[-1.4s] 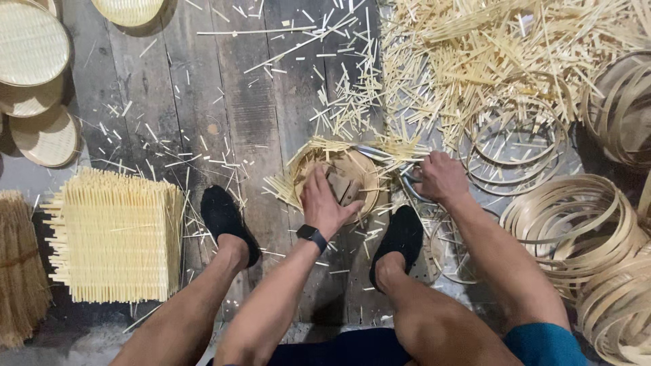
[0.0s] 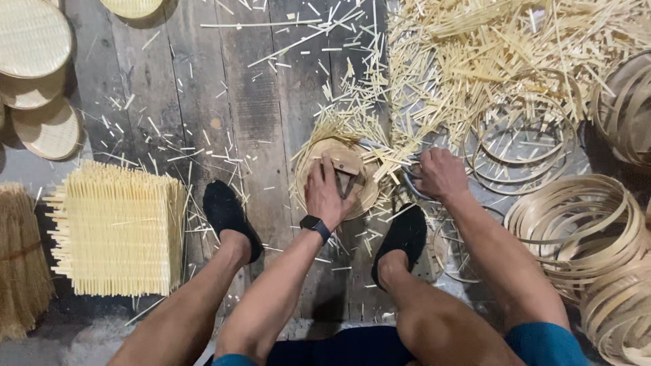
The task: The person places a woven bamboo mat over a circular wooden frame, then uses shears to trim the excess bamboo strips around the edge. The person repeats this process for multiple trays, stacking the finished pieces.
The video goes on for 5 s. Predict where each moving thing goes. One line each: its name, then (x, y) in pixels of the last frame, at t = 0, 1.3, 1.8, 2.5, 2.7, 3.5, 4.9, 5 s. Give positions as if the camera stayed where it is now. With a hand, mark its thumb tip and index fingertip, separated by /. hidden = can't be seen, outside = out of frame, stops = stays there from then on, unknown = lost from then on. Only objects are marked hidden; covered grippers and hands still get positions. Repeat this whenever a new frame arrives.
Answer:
metal shears: (399, 163) (413, 173) (419, 168) (431, 154) stops
round wooden mold with handle: (339, 178) (340, 180) (342, 180) (355, 192) (357, 193) (352, 196) (355, 181) (352, 175)
round woven bamboo tray: (337, 177) (339, 179) (341, 180) (355, 190) (358, 191) (352, 196) (353, 181) (348, 175)
left hand: (353, 193)/(323, 151) (361, 190)/(331, 153) (356, 208)/(354, 176) (357, 154)/(354, 149) (362, 154)/(357, 149) (315, 185)/(312, 183) (334, 209)/(335, 205) (325, 202)/(324, 189)
right hand: (416, 170)/(428, 159) (422, 177)/(431, 160) (424, 174)/(433, 170) (391, 187)/(400, 187) (392, 185)/(397, 187) (395, 196)/(401, 187) (383, 205)/(384, 209) (391, 191)/(404, 177)

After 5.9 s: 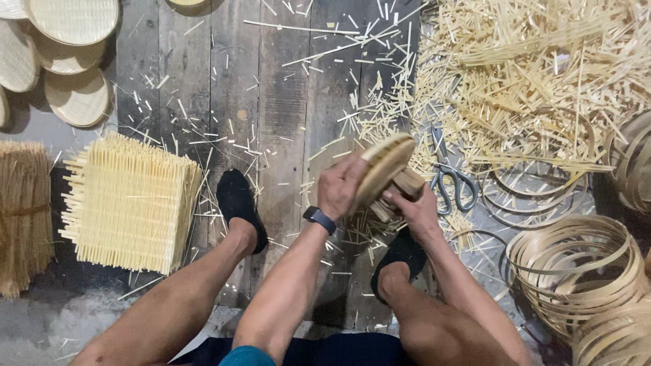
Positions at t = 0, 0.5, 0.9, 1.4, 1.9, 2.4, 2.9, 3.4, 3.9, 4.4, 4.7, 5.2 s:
round wooden mold with handle: (394, 181) (437, 195) (414, 193) (351, 181) (357, 173) (356, 171) (353, 171) (354, 173) (357, 174) (361, 171) hidden hidden
round woven bamboo tray: (380, 170) (328, 194) outside stops
woven bamboo mat: (132, 203) (132, 203) (132, 203) (132, 203) (132, 203) (112, 163) (156, 140) (158, 143) (174, 143) (154, 103) (345, 161) (362, 176)
batch of woven bamboo mats: (134, 204) (134, 204) (134, 204) (134, 204) (134, 204) (115, 166) (154, 143) (153, 147) (182, 158) stops
left hand: (358, 165)/(358, 153) (298, 202)/(301, 203) (348, 138)/(352, 142) (301, 180)/(296, 171) (180, 199)/(156, 192) (147, 160)/(144, 161) (203, 160)/(189, 148) (203, 168)/(186, 151) (155, 190)/(149, 189) (123, 121)/(118, 125) (289, 164)/(270, 148) (312, 177)/(299, 164)
right hand: (389, 196)/(400, 180) (448, 210)/(453, 210) (428, 208)/(426, 190) (377, 196)/(369, 200) (376, 202)/(365, 215) (373, 203)/(369, 218) (373, 205)/(368, 216) (375, 206)/(373, 216) (377, 207)/(375, 216) (402, 191)/(399, 197) (448, 172)/(419, 172) (403, 181)/(409, 172)

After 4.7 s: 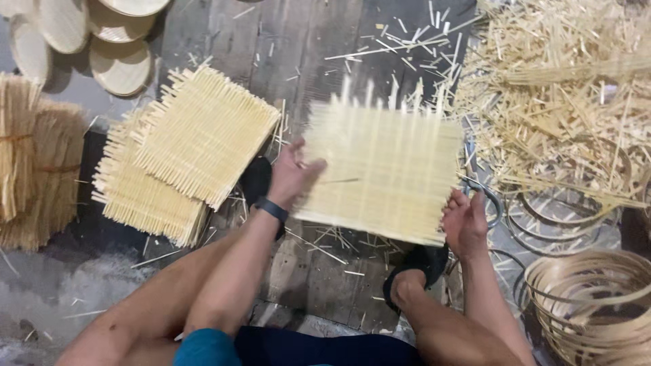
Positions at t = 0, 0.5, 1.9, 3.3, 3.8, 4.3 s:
woven bamboo mat: (378, 170) (389, 187) (406, 196) stops
thin bamboo hoop: hidden hidden outside (405, 205) (400, 195) (405, 185)
left hand: (321, 165)/(303, 146) (337, 181)/(324, 166) (345, 172)/(340, 158) (349, 150)/(361, 159) (355, 183)/(356, 170) (360, 173)/(356, 167)
right hand: (478, 196)/(447, 192) (428, 198)/(434, 190) outside (483, 197)/(475, 195) (449, 200)/(456, 192) (455, 192)/(461, 188)

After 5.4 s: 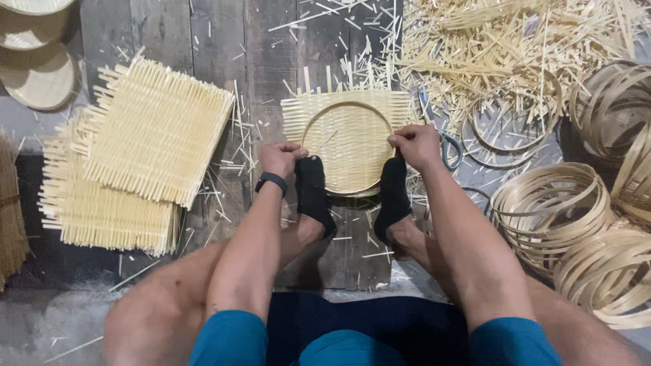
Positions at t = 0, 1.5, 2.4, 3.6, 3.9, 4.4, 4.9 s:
metal shears: (446, 144) (446, 144) (446, 144) (446, 144) (422, 156) (435, 119) (415, 139)
thin bamboo hoop: (349, 148) (350, 133) (341, 147) (342, 138) (344, 136) (344, 136) (349, 139)
left hand: (304, 152)/(298, 150) (339, 88)/(332, 91) (298, 125)/(296, 134) (330, 182)/(333, 168) (362, 152)/(332, 109) (355, 164)/(346, 110) (363, 166)/(345, 115)
right hand: (392, 139)/(395, 136) (361, 84)/(363, 97) (312, 99)/(334, 107) (419, 165)/(435, 148) (415, 176)/(419, 168) (411, 146)/(411, 151) (403, 157)/(413, 163)

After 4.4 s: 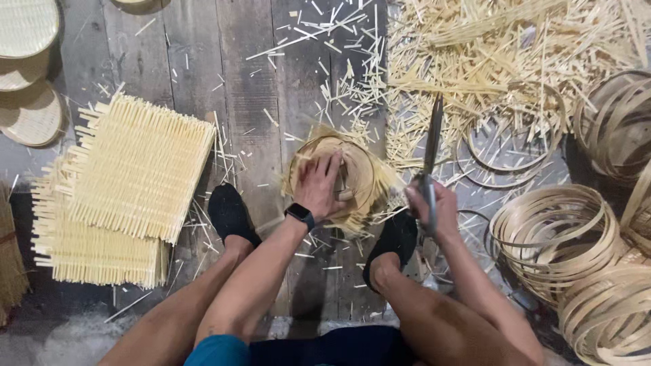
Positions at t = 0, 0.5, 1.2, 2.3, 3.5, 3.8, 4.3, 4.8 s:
metal shears: (429, 171) (410, 187) (399, 171) (408, 175) (400, 183) (398, 177) (393, 178) (400, 178)
round wooden mold with handle: (335, 178) (340, 180) (352, 183) (350, 185) (344, 189) stops
woven bamboo mat: (338, 179) (342, 184) (353, 188) (347, 185) stops
thin bamboo hoop: (335, 178) (340, 181) (352, 184) (350, 185) (344, 189) stops
left hand: (347, 206)/(335, 150) (356, 209)/(334, 156) (353, 222)/(360, 164) (365, 209)/(365, 177) (341, 211)/(352, 164) (357, 218)/(346, 167) (340, 220)/(356, 171) (360, 208)/(356, 170)
right hand: (406, 192)/(409, 195) (400, 200)/(414, 203) (407, 184)/(428, 174) (422, 177)/(429, 170) (409, 176)/(417, 166) (404, 181)/(416, 172) (406, 175)/(415, 164) (407, 186)/(415, 167)

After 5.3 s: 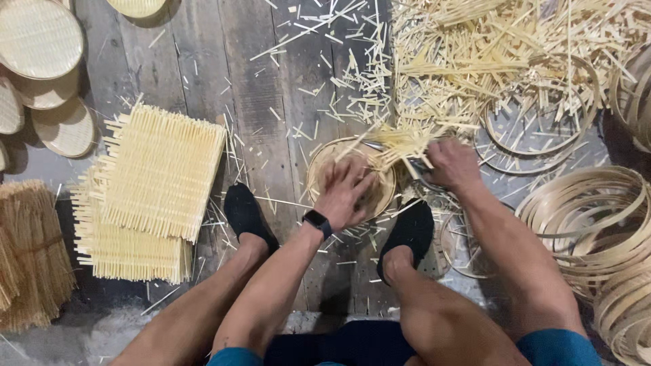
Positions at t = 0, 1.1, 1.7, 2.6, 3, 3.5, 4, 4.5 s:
metal shears: (409, 160) (430, 162) (451, 148) stops
round wooden mold with handle: (351, 180) (350, 184) (358, 194) (356, 192) (362, 191) (354, 172) (374, 174) (384, 176)
woven bamboo mat: (351, 180) (350, 184) (359, 193) (356, 192) (362, 191) (354, 172) (363, 168) (338, 168)
thin bamboo hoop: (351, 180) (350, 184) (359, 193) (356, 192) (362, 191) (354, 172) (365, 168) (338, 168)
left hand: (364, 209)/(368, 170) (348, 220)/(366, 169) (359, 153)/(353, 150) (318, 182)/(317, 181) (322, 183)/(317, 180) (335, 201)/(341, 198) (353, 189)/(342, 162) (297, 149)/(304, 153)
right hand: (428, 165)/(436, 151) (430, 162)/(443, 159) (399, 191)/(407, 181) (510, 79)/(497, 66) (402, 192)/(404, 189) (392, 192)/(389, 194) (363, 207)/(400, 147) (389, 207)/(413, 154)

